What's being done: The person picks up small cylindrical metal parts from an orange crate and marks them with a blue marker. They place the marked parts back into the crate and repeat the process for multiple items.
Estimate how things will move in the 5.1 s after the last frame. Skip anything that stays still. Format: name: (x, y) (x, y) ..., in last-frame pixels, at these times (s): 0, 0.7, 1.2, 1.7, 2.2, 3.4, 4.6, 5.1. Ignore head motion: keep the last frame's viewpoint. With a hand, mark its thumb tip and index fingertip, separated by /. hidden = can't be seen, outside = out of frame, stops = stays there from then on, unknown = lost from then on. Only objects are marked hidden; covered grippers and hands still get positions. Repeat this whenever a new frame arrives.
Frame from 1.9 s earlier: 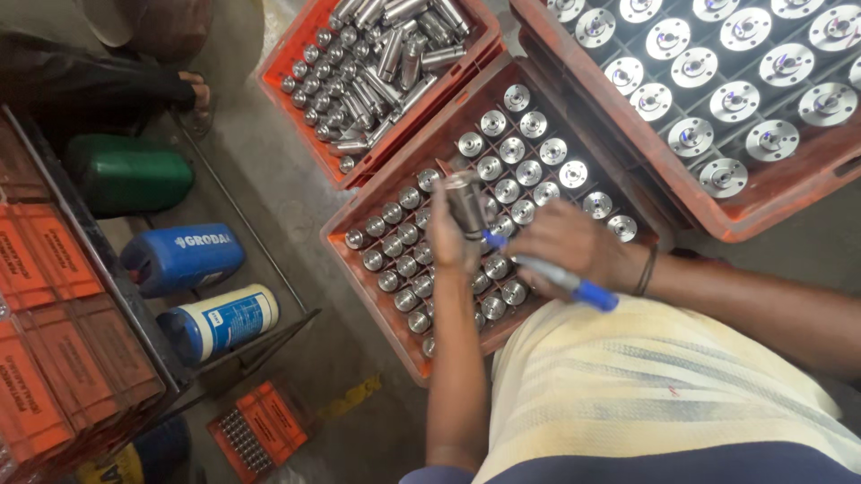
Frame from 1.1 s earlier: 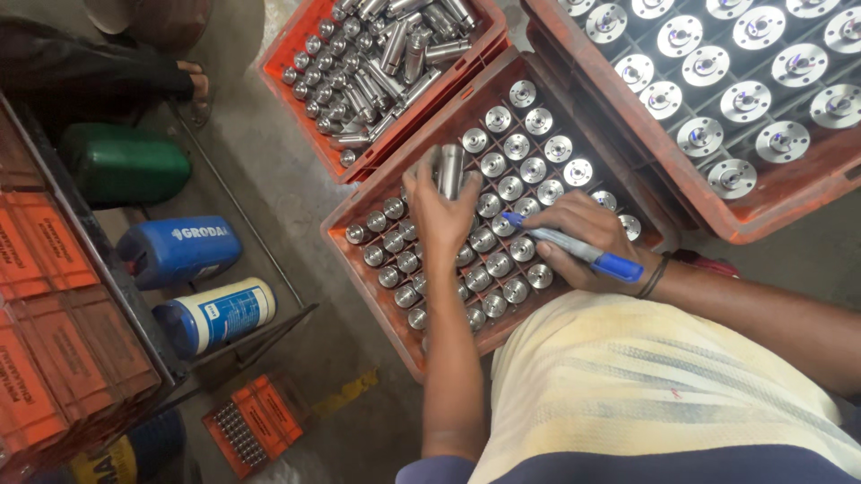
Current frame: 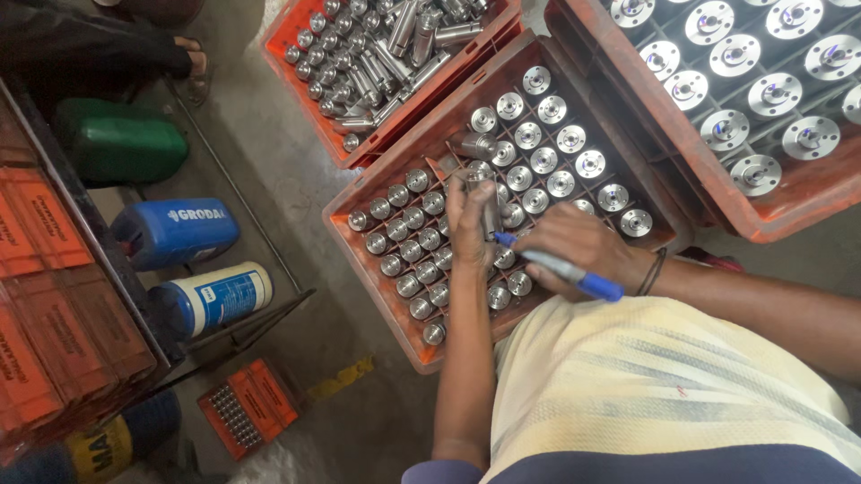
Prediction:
blue marker: (558, 266) (568, 242) (551, 254) (560, 273) (574, 241) (559, 266) (556, 268) (576, 244)
steel cylinder part: (484, 199) (479, 169) stops
steel cylinder part: hidden (440, 190) (476, 199) (476, 210) (459, 178) hidden hidden hidden
steel cylinder part: hidden hidden hidden hidden hidden (484, 200) (485, 196) (466, 193)
left hand: (484, 184)/(480, 170) (464, 197)/(438, 190) (452, 180)/(484, 172) (461, 195)/(473, 190) (491, 166)/(462, 151) (484, 179)/(475, 167) (462, 177)/(490, 171) (480, 184)/(471, 186)
right hand: (527, 259)/(519, 246) (537, 242)/(524, 220) (521, 248)/(510, 230) (536, 276)/(524, 261) (538, 238)/(529, 216) (534, 262)/(522, 248) (526, 263)/(515, 247) (539, 242)/(534, 222)

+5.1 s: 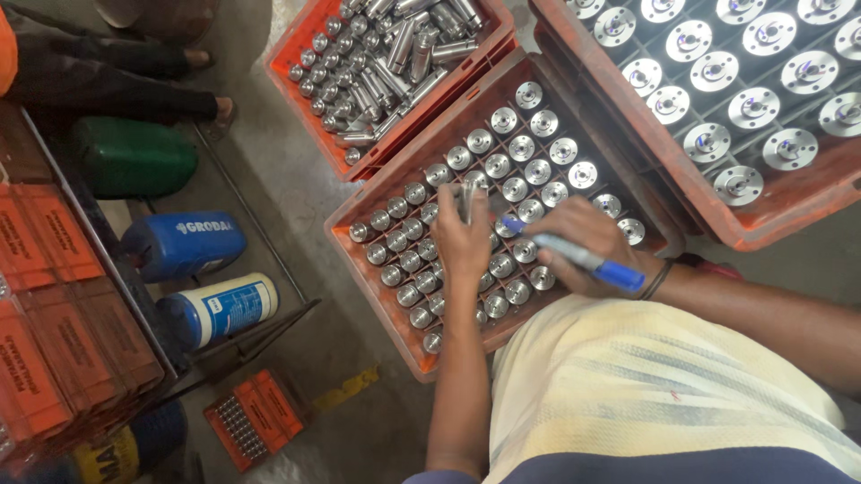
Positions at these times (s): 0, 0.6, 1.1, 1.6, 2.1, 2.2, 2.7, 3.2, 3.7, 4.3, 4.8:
blue marker: (573, 253) (581, 243) (548, 278) (562, 266) (570, 253) (570, 251) (542, 295) (553, 271) (564, 256) (550, 270) (558, 258)
steel cylinder part: (465, 203) (472, 220) hidden hidden hidden hidden hidden hidden hidden hidden hidden
steel cylinder part: hidden (465, 242) (465, 227) (478, 229) (454, 231) (454, 231) hidden hidden hidden hidden hidden
steel cylinder part: hidden hidden hidden hidden (437, 245) (438, 244) (470, 235) (445, 236) (457, 229) hidden hidden
steel cylinder part: hidden hidden hidden hidden (438, 209) (438, 209) (438, 209) (438, 209) (427, 216) (470, 235) (434, 216)
left hand: (479, 194)/(471, 196) (492, 232)/(460, 224) (432, 201)/(472, 196) (466, 212)/(476, 202) (473, 243)/(440, 233) (464, 236)/(439, 230) (441, 218)/(461, 209) (450, 228)/(446, 230) (440, 214)/(417, 206) (455, 213)/(464, 201) (444, 220)/(418, 201)
right hand: (537, 251)/(531, 232) (547, 241)/(539, 222) (521, 281)/(506, 264) (528, 266)/(518, 248) (539, 253)/(527, 234) (538, 250)/(527, 233) (517, 296)/(498, 280) (523, 273)/(510, 259) (532, 258)/(520, 240) (522, 268)/(513, 256) (528, 259)/(515, 241)

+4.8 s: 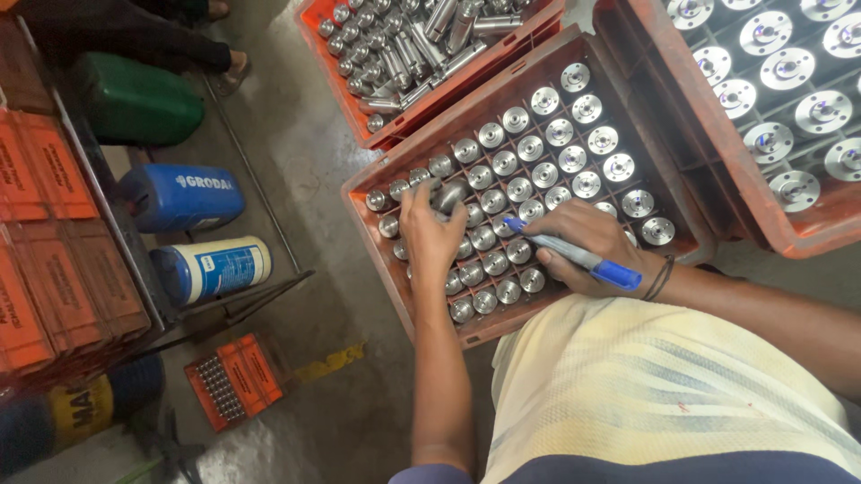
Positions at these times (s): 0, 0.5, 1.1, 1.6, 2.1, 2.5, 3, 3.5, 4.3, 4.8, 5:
blue marker: (573, 253) (572, 250) (563, 269) (566, 254) (540, 285) (555, 279) (558, 256) (555, 263) (550, 270) (559, 262) (563, 258)
steel cylinder part: (440, 165) (411, 181) (480, 219) (445, 165) stops
steel cylinder part: (418, 177) (418, 177) (418, 177) (418, 177) (449, 210) (478, 221) (411, 185) (424, 178) stops
steel cylinder part: hidden hidden hidden hidden hidden hidden (434, 201) (412, 208) (444, 222) (438, 201) (438, 201)
left hand: (458, 202)/(434, 179) (406, 185)/(400, 162) (483, 196)/(478, 187) (439, 186)/(406, 171) (423, 191)/(450, 177) (471, 198)/(468, 184) (415, 194)/(393, 174) (403, 208)/(399, 190) (450, 202)/(452, 198) (454, 227)/(433, 220) (449, 234)/(426, 221)
right hand: (542, 250)/(532, 231) (536, 244)/(527, 226) (531, 265)/(521, 253) (533, 254)/(523, 233) (511, 287)/(500, 270) (527, 274)/(516, 261) (527, 256)/(516, 237) (522, 259)/(511, 243) (521, 268)/(510, 255) (527, 264)/(518, 244) (530, 262)/(520, 243)

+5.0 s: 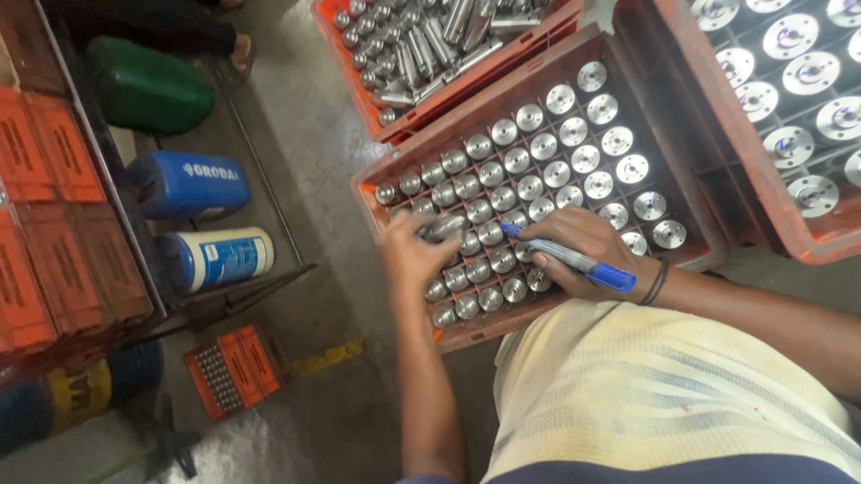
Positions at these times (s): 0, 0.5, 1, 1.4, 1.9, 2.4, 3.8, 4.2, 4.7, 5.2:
blue marker: (569, 257) (556, 286) (561, 258) (565, 260) (566, 250) (547, 269) (564, 261) (537, 272) (543, 283) (554, 282)
steel cylinder part: (441, 229) (476, 233) (444, 226) (460, 224) stops
steel cylinder part: hidden hidden hidden (424, 241) (425, 233) (470, 234) (439, 234) stops
steel cylinder part: hidden hidden hidden hidden hidden (416, 239) (412, 244) (457, 235) (461, 245) (414, 251)
left hand: (455, 230)/(432, 216) (451, 211)/(473, 202) (464, 226)/(443, 210) (445, 244)/(422, 232) (445, 237)/(419, 227) (441, 215)/(465, 204) (429, 253)/(399, 239) (439, 223)/(457, 207) (440, 232)/(448, 219) (421, 249)/(402, 231)
right hand: (536, 260)/(526, 240) (528, 277)/(515, 267) (526, 261)/(519, 243) (535, 266)/(523, 247) (534, 251)/(521, 231) (515, 269)/(506, 253) (535, 268)/(524, 251) (504, 272)/(495, 255) (518, 286)/(502, 275) (522, 283)/(513, 264)

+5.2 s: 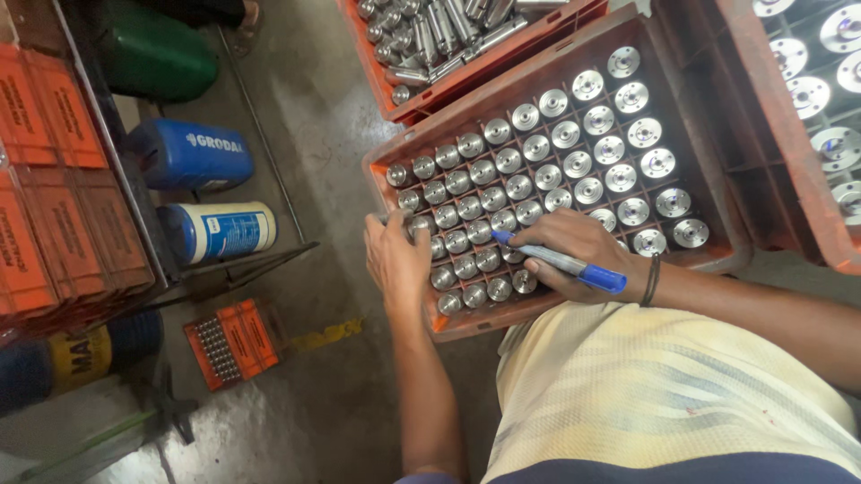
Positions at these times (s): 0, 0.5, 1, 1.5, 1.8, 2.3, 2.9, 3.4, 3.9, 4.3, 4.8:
blue marker: (560, 261) (558, 253) (569, 254) (565, 234) (545, 253) (545, 266) (560, 251) (551, 276) (554, 256) (571, 254) (539, 267)
steel cylinder part: (409, 200) (409, 200) (420, 216) (367, 215) (463, 220) (462, 221) (431, 205) (409, 195) stops
steel cylinder part: (435, 192) (435, 192) (435, 192) (435, 192) (435, 192) (435, 192) (427, 191) (479, 217) (462, 214) (430, 185) (430, 185)
steel cylinder part: (424, 167) (424, 167) (424, 167) (424, 167) (424, 167) (424, 167) (424, 167) (424, 167) (424, 167) (424, 167) (427, 197)
left hand: (426, 226)/(407, 207) (375, 207)/(367, 195) (435, 231)/(411, 204) (343, 230)/(347, 201) (433, 203)/(452, 192) (442, 204)/(458, 193) (442, 204)/(418, 190) (453, 198)/(478, 187) (451, 195)/(461, 188) (434, 188)/(409, 170) (398, 184)/(419, 170)
right hand: (527, 262)/(519, 242) (527, 256)/(516, 236) (536, 253)/(527, 233) (531, 237)/(525, 220) (508, 252)/(504, 238) (521, 271)/(503, 255) (531, 257)/(522, 238) (520, 266)/(512, 250) (527, 264)/(515, 250) (536, 241)/(527, 222) (514, 266)/(500, 250)

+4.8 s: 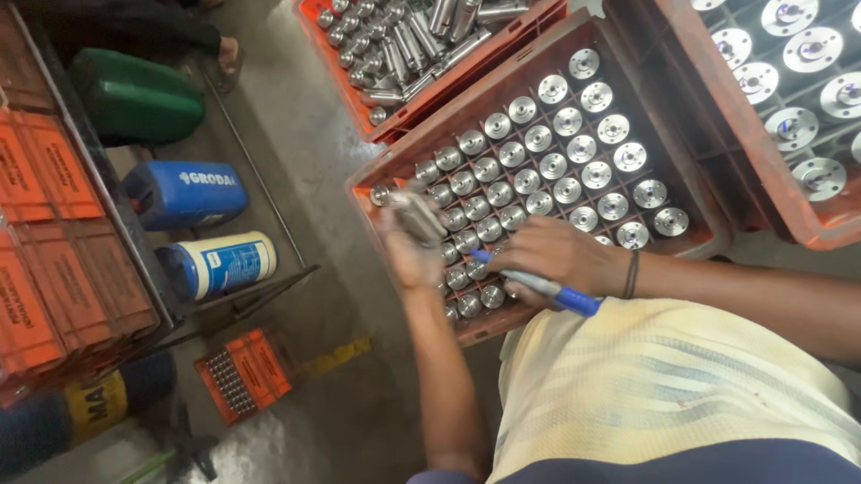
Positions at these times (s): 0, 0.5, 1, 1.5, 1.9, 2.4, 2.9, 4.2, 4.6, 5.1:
blue marker: (535, 281) (548, 266) (551, 245) (560, 235) (535, 280) (542, 262) (570, 233) (709, 309) (660, 322) (643, 314)
steel cylinder part: (418, 219) (464, 225) (405, 180) stops
steel cylinder part: (382, 195) (382, 195) (388, 196) (350, 210) (464, 224) (431, 221) (370, 202) (374, 191) stops
steel cylinder part: hidden hidden hidden hidden hidden hidden hidden (555, 198) (555, 200) (573, 216)
left hand: (389, 209)/(409, 192) (464, 201)/(459, 193) (404, 199)/(380, 183) (361, 210)/(337, 192) (435, 205)/(462, 194) (401, 202)/(412, 185) (384, 207)/(357, 196) (588, 200)/(552, 181) (539, 169)/(573, 178) (580, 197)/(576, 189)
right hand: (511, 282)/(495, 268) (514, 263)/(506, 252) (524, 250)/(512, 232) (528, 241)/(518, 221) (511, 280)/(496, 266) (513, 263)/(502, 250) (539, 236)/(527, 215) (663, 281)/(669, 268) (633, 303)/(633, 279) (612, 300)/(607, 284)

